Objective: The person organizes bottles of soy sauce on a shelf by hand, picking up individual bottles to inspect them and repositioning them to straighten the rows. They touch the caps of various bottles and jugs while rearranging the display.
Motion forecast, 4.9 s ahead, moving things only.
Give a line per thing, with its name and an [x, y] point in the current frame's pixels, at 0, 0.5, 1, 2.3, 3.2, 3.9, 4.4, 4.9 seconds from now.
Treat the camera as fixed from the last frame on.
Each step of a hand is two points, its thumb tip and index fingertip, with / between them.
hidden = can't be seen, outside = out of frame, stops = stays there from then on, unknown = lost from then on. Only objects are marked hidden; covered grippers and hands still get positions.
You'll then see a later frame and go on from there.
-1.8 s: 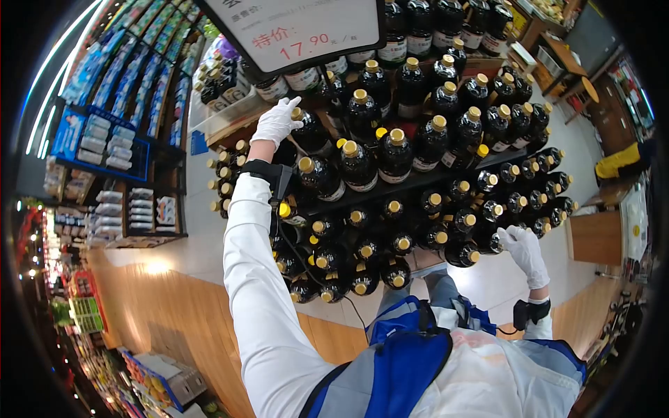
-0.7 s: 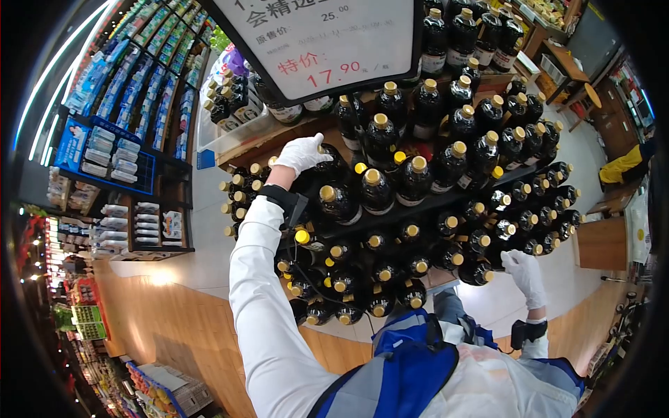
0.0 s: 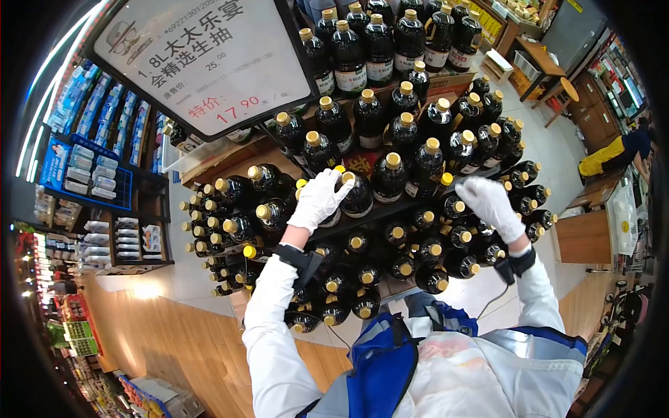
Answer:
dark soy sauce bottle with gold cap: [368, 118] [368, 118] [367, 124] [358, 139] [366, 146] hidden hidden hidden
left hand: [348, 185]/[339, 180] [350, 170]/[357, 173] [340, 162]/[355, 177] [343, 166]/[353, 173] [342, 168]/[351, 169] [533, 281]/[529, 283] [563, 221]/[556, 230] [570, 186]/[566, 194]
right hand: [459, 190]/[469, 194] [422, 75]/[431, 77] [352, 105]/[367, 92] [352, 135]/[358, 124] [467, 245]/[474, 230] [580, 292]/[579, 294] [594, 229]/[592, 230] [593, 174]/[592, 175]

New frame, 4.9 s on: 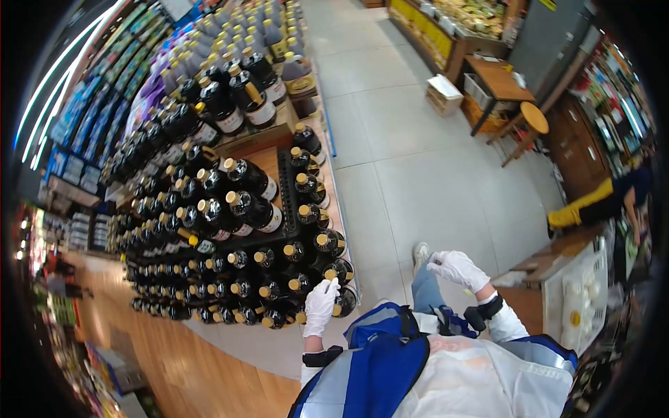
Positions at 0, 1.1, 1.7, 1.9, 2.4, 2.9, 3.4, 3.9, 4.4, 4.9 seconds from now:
dark soy sauce bottle with gold cap: [204, 159] [204, 159] [203, 162] [206, 164] [227, 157] [246, 155] [249, 150] stops
left hand: [335, 280]/[336, 288] [224, 147]/[222, 150] [215, 160]/[229, 162] stops
right hand: [431, 267]/[436, 265] [255, 134]/[257, 133] [185, 155]/[178, 149] [185, 155]/[184, 147] [205, 146]/[208, 140] [226, 144]/[229, 139] [228, 139]/[230, 133] [191, 142]/[193, 135] [172, 181]/[172, 172] [172, 168]/[174, 160]

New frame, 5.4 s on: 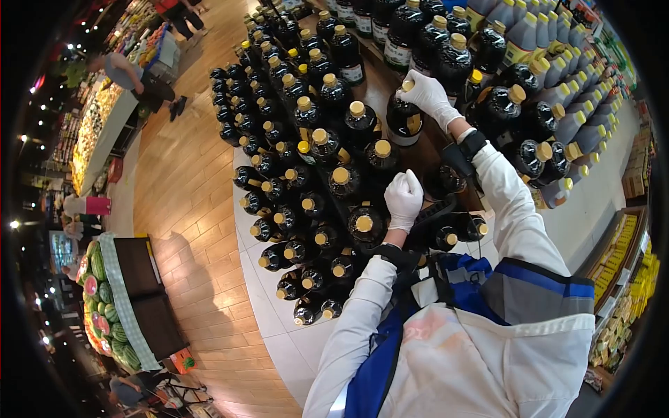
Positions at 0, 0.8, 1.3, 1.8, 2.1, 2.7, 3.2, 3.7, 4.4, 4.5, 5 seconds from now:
dark soy sauce bottle with gold cap: [405, 115] [418, 142] [422, 143] [422, 143] [422, 143] [422, 143] hidden hidden hidden hidden hidden
left hand: [406, 171]/[412, 187] [406, 172]/[410, 186] [404, 174]/[403, 175] [379, 307]/[380, 306] [316, 358]/[328, 356] [126, 373]/[117, 363] [154, 280]/[158, 275] [145, 202]/[150, 200] [200, 122]/[205, 118] [204, 109]/[209, 106] [236, 50]/[240, 44]
right hand: [399, 93]/[408, 84] [414, 124]/[424, 114] [445, 146]/[453, 128] [404, 266]/[408, 258] [363, 299]/[371, 292] [383, 314]/[393, 311] [351, 297]/[359, 297] [305, 303]/[313, 306] [228, 181]/[234, 186] [228, 173]/[234, 178] [239, 55]/[253, 47]

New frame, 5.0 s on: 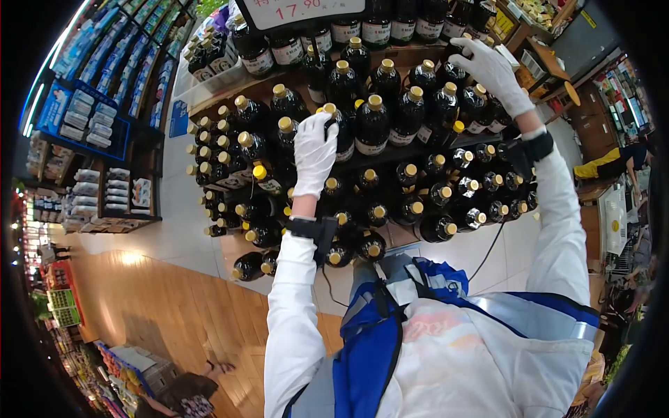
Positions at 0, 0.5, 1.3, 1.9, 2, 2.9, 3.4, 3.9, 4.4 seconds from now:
dark soy sauce bottle with gold cap: [356, 59] [356, 59] [356, 55] [443, 22] [470, 33] [429, 253] [406, 239] stops
left hand: [336, 126]/[329, 116] [343, 94]/[338, 107] [340, 93]/[338, 104] [347, 97]/[342, 106] [348, 97]/[343, 107] [400, 252]/[420, 245] [405, 243]/[410, 237] [401, 240]/[408, 237] [382, 260]/[389, 260]
right hand: [454, 59]/[456, 43] [366, 25]/[378, 18] [363, 35]/[370, 28] outside outside [443, 270]/[448, 259] [412, 251]/[415, 241] [412, 249]/[414, 238] [414, 243]/[415, 220]

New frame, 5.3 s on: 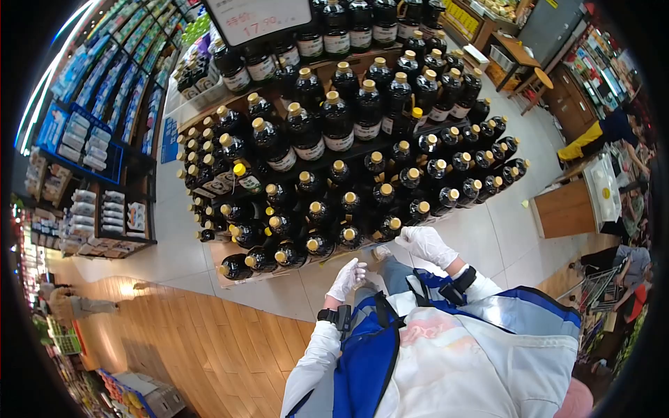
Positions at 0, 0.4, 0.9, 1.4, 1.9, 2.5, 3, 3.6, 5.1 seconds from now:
dark soy sauce bottle with gold cap: [290, 82] [290, 82] [290, 82] [290, 82] [290, 82] [290, 82] [290, 82] [285, 86] [416, 16]
left hand: [355, 257]/[365, 263] [371, 243]/[378, 253] [385, 220]/[390, 227] [393, 218]/[386, 230] [393, 218]/[389, 219] [374, 246]/[369, 257] [382, 307]/[386, 313] [380, 306]/[386, 311] [390, 122]/[389, 122]
right hand: [398, 240]/[408, 240] [425, 225]/[433, 225] [453, 201]/[459, 199] [449, 190]/[456, 188] [459, 76]/[466, 79] [401, 7]/[407, 6] [301, 43]/[302, 37] [278, 75]/[278, 70] outside

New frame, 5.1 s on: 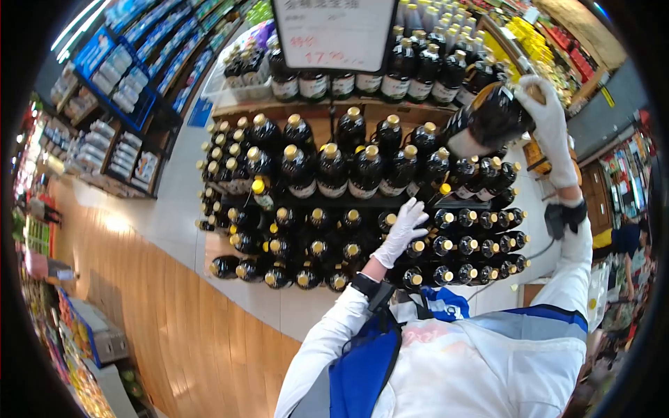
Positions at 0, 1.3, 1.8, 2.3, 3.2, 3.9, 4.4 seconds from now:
dark soy sauce bottle with gold cap: [487, 120] [508, 385] [536, 336] [569, 297] [598, 228] [575, 158] [563, 139]
left hand: [416, 207]/[416, 199] [474, 374]/[486, 348] [502, 311]/[512, 301] [542, 280]/[544, 273] [574, 226]/[575, 220] [557, 179]/[553, 169] [562, 163]/[550, 161]
right hand: [519, 94]/[522, 83] [537, 398]/[530, 394] [568, 351]/[560, 352] [595, 304]/[589, 307] [613, 235]/[615, 212] [585, 143]/[583, 138] [562, 109]/[561, 117]

